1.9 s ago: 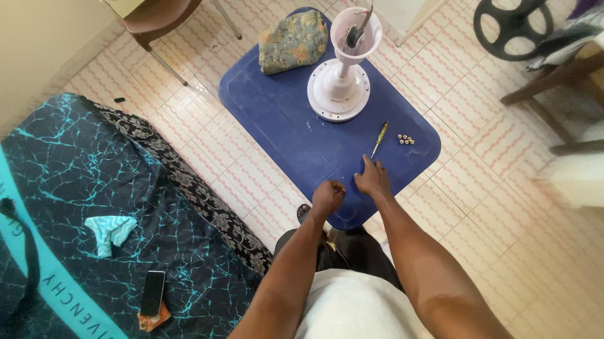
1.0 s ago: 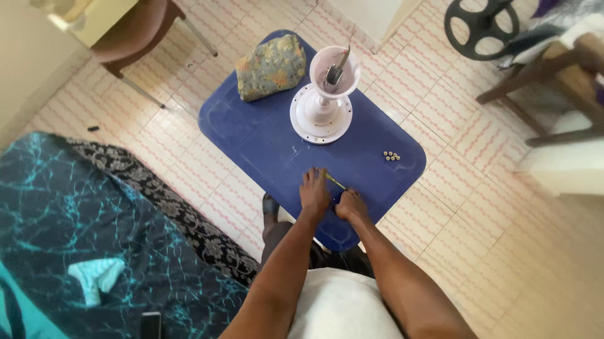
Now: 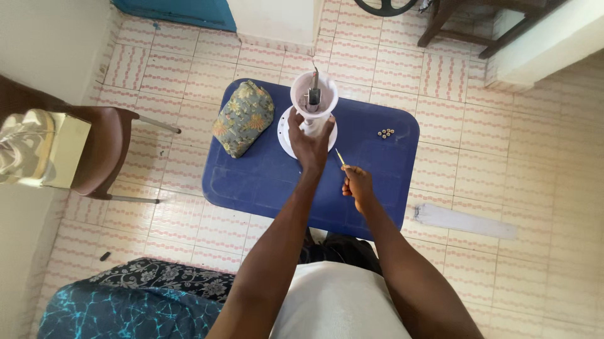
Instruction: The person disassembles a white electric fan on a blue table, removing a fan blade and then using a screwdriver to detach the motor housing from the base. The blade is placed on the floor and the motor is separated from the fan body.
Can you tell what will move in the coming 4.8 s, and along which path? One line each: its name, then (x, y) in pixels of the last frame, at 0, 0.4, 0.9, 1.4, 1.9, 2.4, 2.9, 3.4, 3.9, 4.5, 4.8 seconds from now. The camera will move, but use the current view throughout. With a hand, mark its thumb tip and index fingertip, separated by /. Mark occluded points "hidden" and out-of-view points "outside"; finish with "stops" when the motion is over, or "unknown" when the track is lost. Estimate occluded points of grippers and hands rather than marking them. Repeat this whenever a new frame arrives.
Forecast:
white fan motor with downrod and canopy: (310, 121) (307, 118) (301, 116) (306, 123) (301, 121) (302, 159) (311, 156) (316, 157) (319, 156) stops
yellow screwdriver: (343, 165) (344, 160) (347, 158) (346, 140) (345, 142) (352, 144) (334, 147) (322, 116) stops
left hand: (331, 122)/(298, 109) (333, 116)/(304, 101) (281, 104)/(285, 91) (275, 102)/(298, 90) (310, 117)/(305, 119) (300, 133)/(304, 149) (313, 127)/(313, 138) (317, 127)/(316, 137) (322, 126)/(319, 139) (323, 127)/(321, 139) (329, 134)/(324, 136)
right hand: (346, 168)/(341, 172) (347, 160)/(340, 163) (348, 158)/(341, 161) (349, 145)/(342, 146) (347, 148)/(341, 146) (352, 152)/(347, 150) (334, 153)/(334, 149) (325, 111)/(323, 114) (327, 116)/(326, 114) (332, 114)/(332, 112) (324, 119)/(326, 115)

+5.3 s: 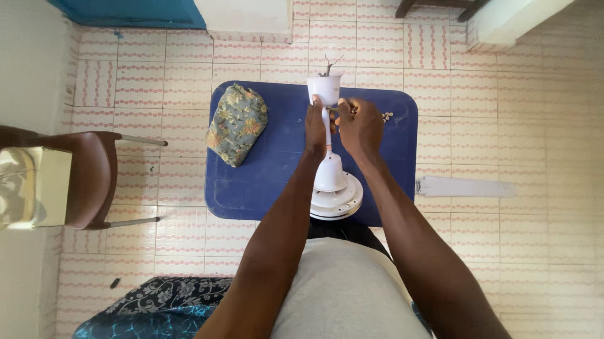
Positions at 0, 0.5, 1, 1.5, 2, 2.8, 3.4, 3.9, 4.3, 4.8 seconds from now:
left hand: (313, 98)/(328, 107) (321, 95)/(330, 104) (321, 93)/(329, 102) (325, 93)/(331, 101) (322, 94)/(331, 102) (321, 92)/(329, 101) (322, 94)/(329, 103) (323, 93)/(330, 102) (330, 98)/(335, 102) (325, 102)/(334, 110)
right hand: (341, 101)/(343, 107) (343, 109)/(347, 92) (344, 106)/(355, 92) (343, 110)/(352, 96) (345, 106)/(357, 94) (341, 112)/(356, 98) (340, 108)/(357, 94) (345, 111)/(358, 93) (341, 113)/(353, 96) (357, 127)/(344, 127)

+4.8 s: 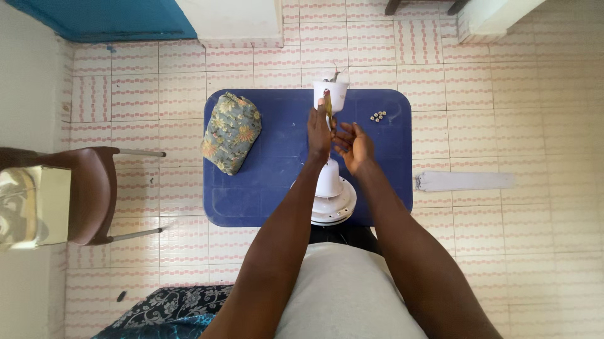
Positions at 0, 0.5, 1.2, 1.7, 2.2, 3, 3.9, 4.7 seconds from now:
white fan motor with downrod and canopy: (328, 158) (331, 165) (326, 157) (330, 160) (326, 164) (331, 169) (330, 175) (328, 169)
yellow screwdriver: (328, 111) (342, 131) (352, 165) (356, 159) (351, 163) (356, 173) stops
left hand: (319, 103)/(329, 110) (337, 111)/(344, 111) (312, 117)/(331, 128) (317, 140)/(326, 135) (314, 146)/(318, 139) (317, 149)/(315, 136) (339, 167)/(332, 155) (337, 157)/(316, 141)
right hand: (354, 126)/(340, 127) (347, 125)/(344, 128) (358, 162)/(355, 168) (358, 162)/(352, 170) (353, 172)/(358, 175) (348, 128)/(343, 141) (365, 157)/(357, 149) (372, 154)/(371, 150)

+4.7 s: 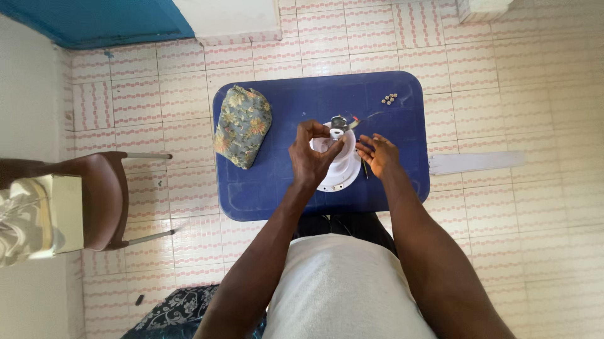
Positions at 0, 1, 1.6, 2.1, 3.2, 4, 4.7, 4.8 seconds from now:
white fan motor with downrod and canopy: (334, 153) (352, 139) (353, 135) (351, 135) (348, 152) (338, 157) (336, 160) (334, 161)
yellow screwdriver: (365, 168) (365, 168) (365, 168) (365, 168) (367, 147) (356, 164) (358, 172) (357, 171)
left hand: (343, 140)/(321, 126) (348, 133)/(329, 126) (345, 140)/(324, 135) (344, 140)/(324, 135) (341, 142)/(331, 128) (328, 127)/(339, 130) (328, 131)/(340, 129) (328, 132)/(341, 131)
right hand: (375, 138)/(373, 134) (386, 112)/(385, 112) (379, 110)/(377, 111) (383, 110)/(385, 115) (379, 150)/(368, 144) (364, 176)/(346, 170) (367, 180)/(346, 176) (367, 179)/(341, 176)

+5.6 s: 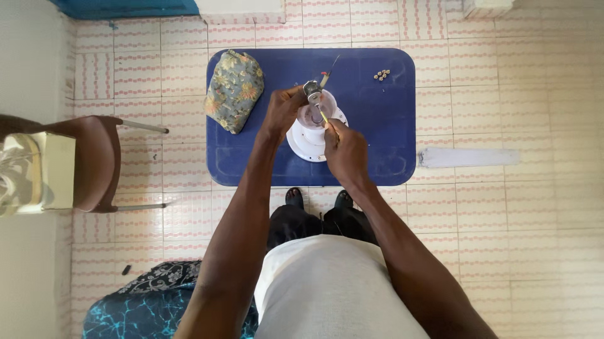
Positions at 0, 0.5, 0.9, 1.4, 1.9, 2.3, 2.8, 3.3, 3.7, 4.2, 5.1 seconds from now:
white fan motor with downrod and canopy: (315, 122) (317, 121) (319, 121) (320, 120) (322, 120) (327, 125) (323, 120) (326, 113) (326, 111) (326, 113) (325, 122)
yellow screwdriver: (327, 121) (336, 116) (341, 115) (338, 113) (344, 113) (376, 127) (369, 138) (352, 142) stops
left hand: (310, 90)/(319, 92) (319, 90)/(327, 90) (319, 95)/(327, 93) (318, 93)/(322, 88) (320, 92)/(325, 88) (326, 100)/(325, 96) (335, 117)/(327, 105) (334, 107)/(329, 103) (323, 91)/(322, 96) (321, 95)/(324, 99) (320, 77)/(325, 91)
right hand: (328, 130)/(326, 125) (337, 112)/(336, 128) (335, 116)/(337, 131) (335, 117)/(341, 128) (341, 114)/(347, 125) (373, 133)/(366, 137) (365, 145)/(376, 133) (357, 101)/(356, 87) (333, 97)/(333, 77) (331, 99)/(334, 79) (340, 99)/(329, 112)

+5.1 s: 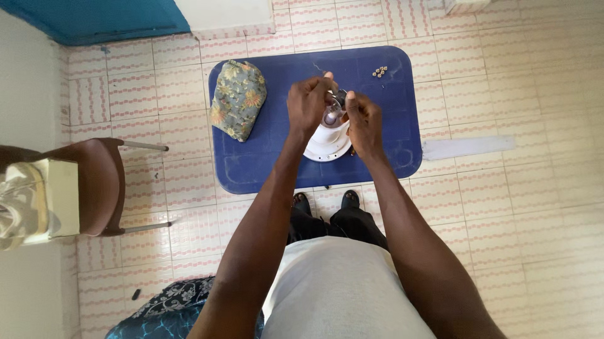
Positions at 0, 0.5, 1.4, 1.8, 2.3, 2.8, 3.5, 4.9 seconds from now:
small dark metal pin: (327, 187) (327, 187) (327, 187) (327, 187) (327, 187) (327, 187) (327, 187) (385, 175)
left hand: (328, 76)/(333, 90) (324, 94)/(323, 90) (358, 96)/(349, 89) (397, 133)/(393, 132) (407, 170)/(403, 168) (402, 205)/(411, 182) (358, 208)/(352, 208) (388, 167)/(384, 161)
right hand: (350, 95)/(339, 109) (359, 93)/(352, 84) (370, 84)/(364, 89) (399, 103)/(383, 112) (408, 153)/(403, 151) (410, 189)/(394, 187) (392, 224)/(386, 218) (407, 175)/(407, 173)

